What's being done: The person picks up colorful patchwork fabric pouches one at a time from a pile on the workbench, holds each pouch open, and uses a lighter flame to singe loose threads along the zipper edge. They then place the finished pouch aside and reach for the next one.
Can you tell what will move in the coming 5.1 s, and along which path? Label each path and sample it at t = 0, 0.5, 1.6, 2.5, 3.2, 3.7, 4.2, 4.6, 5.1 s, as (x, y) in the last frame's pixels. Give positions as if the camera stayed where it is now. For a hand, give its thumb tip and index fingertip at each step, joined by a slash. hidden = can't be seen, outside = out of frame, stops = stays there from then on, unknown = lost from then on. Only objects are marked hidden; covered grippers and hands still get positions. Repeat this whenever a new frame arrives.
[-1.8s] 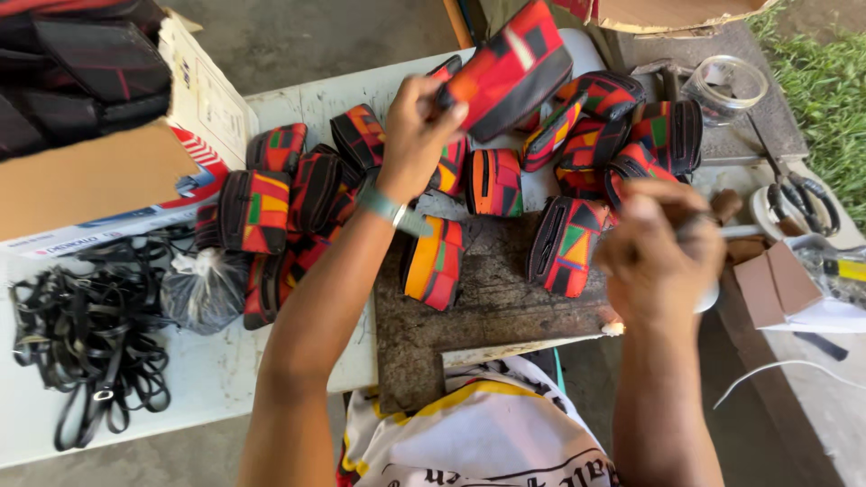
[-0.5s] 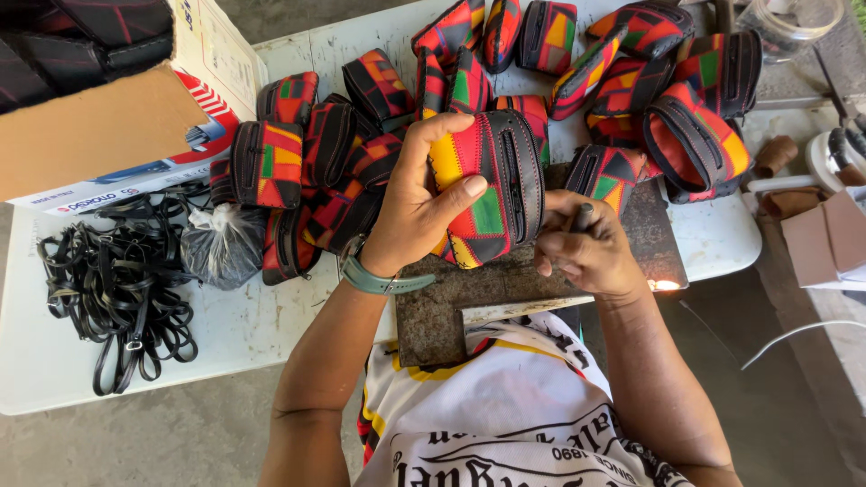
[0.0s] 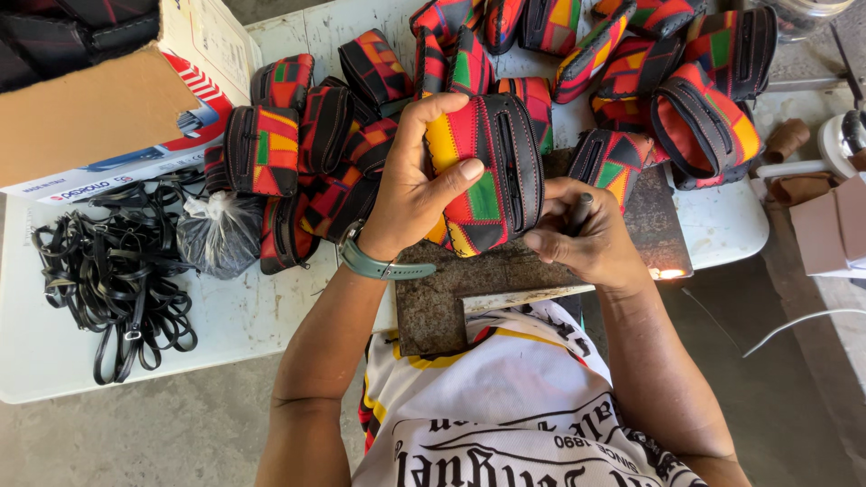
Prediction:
patchwork zip pouch: (484, 173) (504, 194) (553, 148) hidden (553, 148) stops
patchwork zip pouch: (548, 23) (548, 23) (553, 23) (568, 113) (601, 374) (631, 360) (648, 357) (646, 352) (630, 373)
left hand: (479, 166)/(461, 105) (499, 203)/(495, 145) (543, 32)/(525, 1) (484, 130)/(497, 115) (589, 347)/(611, 336) (620, 333)/(646, 323) (632, 333)/(650, 320) (627, 329)/(643, 313) (635, 325)/(639, 340)
right hand: (528, 241)/(526, 202) (542, 200)/(541, 196) (551, 169)/(582, 133) (621, 145)/(714, 63) (615, 371)/(623, 322) (649, 337)/(638, 322) (657, 331)/(646, 317) (650, 325)/(642, 313) (637, 357)/(652, 333)

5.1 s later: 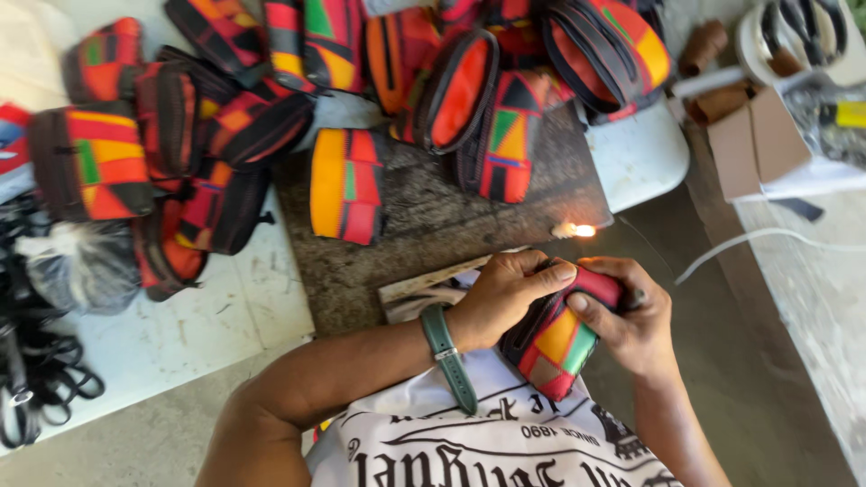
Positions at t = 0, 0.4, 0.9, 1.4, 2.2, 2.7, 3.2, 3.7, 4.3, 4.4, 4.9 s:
patchwork zip pouch: (562, 329) (505, 330) outside outside outside stops
patchwork zip pouch: (284, 41) (284, 41) (330, 37) (247, 8) outside outside outside stops
red patchwork zip pouch: (333, 41) (333, 41) (333, 41) (333, 41) (344, 33) (349, 30) outside outside outside outside (623, 47)
left hand: (570, 271)/(576, 283) (511, 345)/(537, 314) outside (240, 19)/outside outside (364, 21)/outside outside (274, 7)/outside outside outside outside
right hand: (576, 300)/(589, 271) (569, 348)/(557, 272) outside outside outside/(387, 16) outside (368, 84)/(373, 41) (373, 102)/(366, 62) outside outside (648, 6)/outside

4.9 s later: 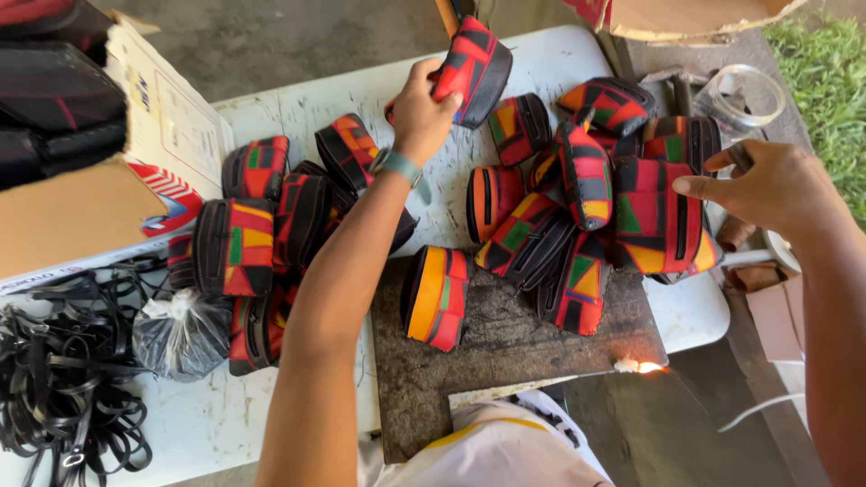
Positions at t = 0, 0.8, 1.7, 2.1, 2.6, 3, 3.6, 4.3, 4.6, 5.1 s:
red patchwork zip pouch: (660, 214) (639, 243) stops
patchwork zip pouch: (471, 70) hidden (504, 478) outside (474, 372) (489, 416) (572, 474) (628, 454) (640, 440) (644, 434)
left hand: (460, 92)/(441, 56) (407, 169)/(382, 118) (418, 199)/(413, 161) (420, 201)/(409, 164) (420, 197)/(431, 185) (439, 219)/(441, 204) (553, 426)/(562, 403) (608, 400)/(620, 400) (619, 391)/(631, 386) (616, 387)/(623, 379)
right hand: (683, 189)/(718, 177) (521, 195)/(530, 178) (508, 268)/(504, 242) (495, 296)/(494, 249) (498, 284)/(488, 245) (506, 334)/(510, 261) (614, 456)/(618, 404) (642, 421)/(622, 415) (648, 405)/(618, 393) (648, 400)/(614, 386)

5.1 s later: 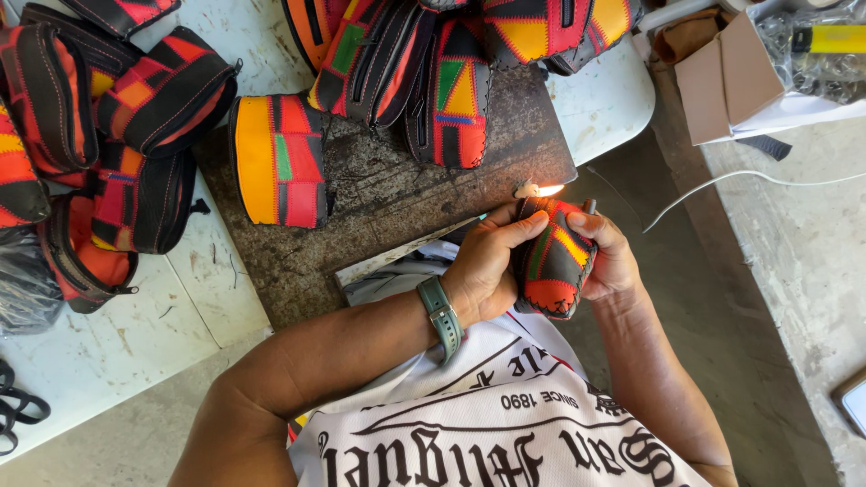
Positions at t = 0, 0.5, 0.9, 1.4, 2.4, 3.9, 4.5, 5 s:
patchwork zip pouch: (555, 260) (559, 268) (557, 257) (552, 297) (515, 304) (549, 268) (490, 282) outside
left hand: (538, 215)/(548, 204) (549, 229)/(559, 213) (545, 215)/(556, 200) (545, 232)/(548, 243) (514, 244)/(524, 252) (544, 220)/(558, 217) (513, 265)/(517, 244) outside
right hand: (578, 218)/(546, 212) (588, 224)/(563, 212) (583, 216)/(550, 209) (575, 268)/(573, 236) (551, 272)/(551, 245) (578, 228)/(571, 211) (551, 281)/(556, 217) outside

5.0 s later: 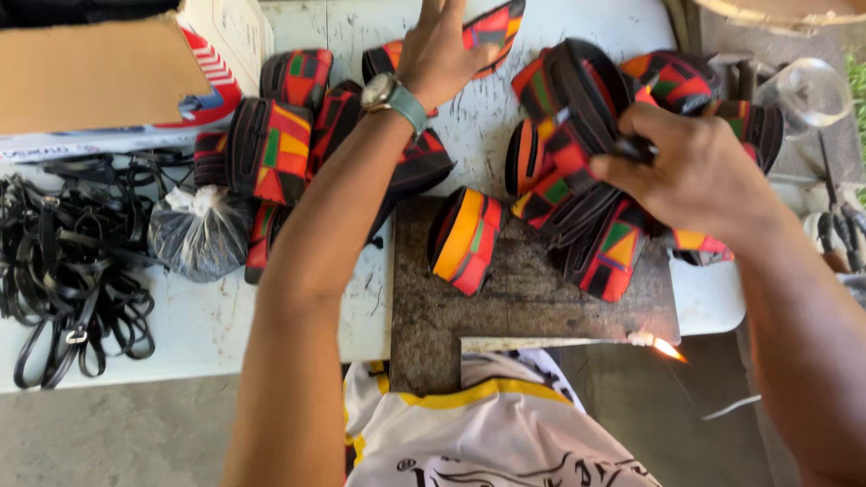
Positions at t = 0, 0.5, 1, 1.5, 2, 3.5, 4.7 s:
patchwork zip pouch: (575, 108) (519, 86) (518, 85) (525, 93) (525, 93) hidden hidden
orange patchwork zip pouch: (487, 38) outside outside (505, 230) (517, 251) (575, 417) (608, 409)
left hand: (501, 41)/outside (444, 20)/(432, 9) (434, 59)/(427, 41) (433, 210)/(442, 176) (477, 250)/(473, 226) (585, 373)/(580, 365) (614, 360)/(608, 361)
right hand: (597, 169)/(626, 147) (513, 111)/(534, 92) (521, 95)/(541, 80) (546, 194)/(544, 187) (537, 215)/(556, 195) (595, 395)/(609, 379) (628, 379)/(632, 364)

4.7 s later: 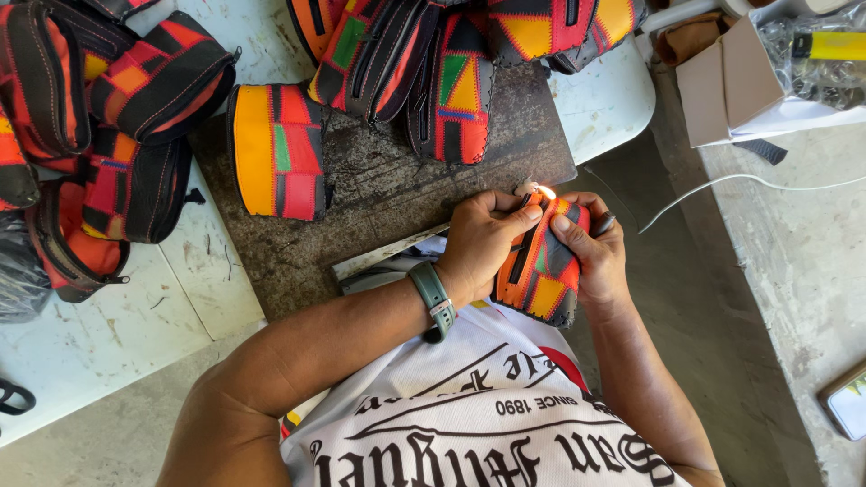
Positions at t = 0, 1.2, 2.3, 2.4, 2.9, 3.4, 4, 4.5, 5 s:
orange patchwork zip pouch: (541, 260) (530, 268) (528, 266) (531, 262) (540, 253) (536, 261) (495, 269) (476, 236) (440, 226)
left hand: (537, 208)/(535, 209) (530, 216)/(509, 189) (525, 239)/(520, 200) (525, 234)/(517, 196) (529, 224)/(517, 193) (530, 230)/(518, 196) (478, 246)/(466, 199) (444, 245)/(436, 189) (417, 238)/(408, 196)
right hand: (558, 220)/(562, 202) (558, 231)/(554, 220) (569, 231)/(543, 231) (567, 226)/(540, 230) (573, 219)/(539, 218) (570, 221)/(546, 223) (511, 257)/(530, 217) (479, 250)/(523, 194) (453, 227)/(484, 164)

